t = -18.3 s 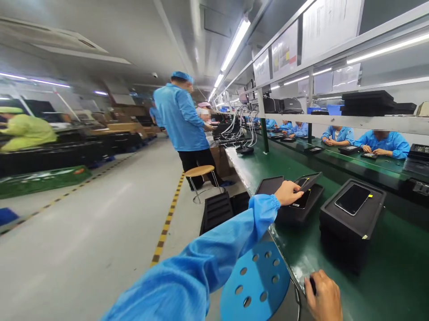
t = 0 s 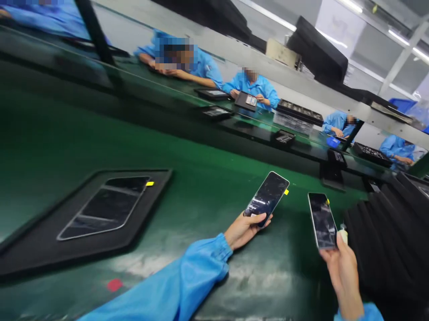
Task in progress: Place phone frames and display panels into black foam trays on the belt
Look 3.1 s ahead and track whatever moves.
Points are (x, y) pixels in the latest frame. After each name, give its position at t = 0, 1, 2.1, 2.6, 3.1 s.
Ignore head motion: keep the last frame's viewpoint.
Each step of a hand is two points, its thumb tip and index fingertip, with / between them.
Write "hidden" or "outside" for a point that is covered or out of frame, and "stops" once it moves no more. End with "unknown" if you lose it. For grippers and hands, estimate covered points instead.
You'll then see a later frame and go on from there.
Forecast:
phone frame with white battery: hidden (297, 217) (299, 217) (320, 166) (314, 163)
left hand: (267, 218)/(264, 209) (264, 216)/(263, 210) (263, 215)/(262, 209) (258, 211)/(256, 210) (275, 205)/(270, 203)

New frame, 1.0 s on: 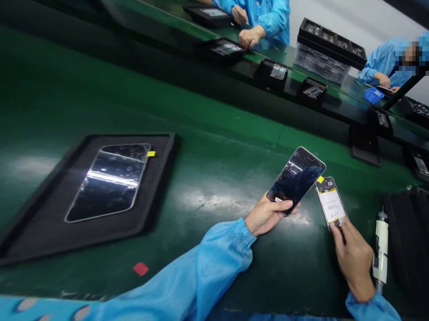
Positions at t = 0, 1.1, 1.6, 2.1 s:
phone frame with white battery: (332, 203) (333, 202) (361, 134) (365, 134)
left hand: (295, 206)/(291, 192) (294, 204)/(291, 191) (287, 199)/(283, 191) (308, 193)/(300, 183)
right hand: (340, 229)/(344, 222) (333, 212)/(346, 214) (359, 136)/(363, 137) (342, 158)/(346, 152)

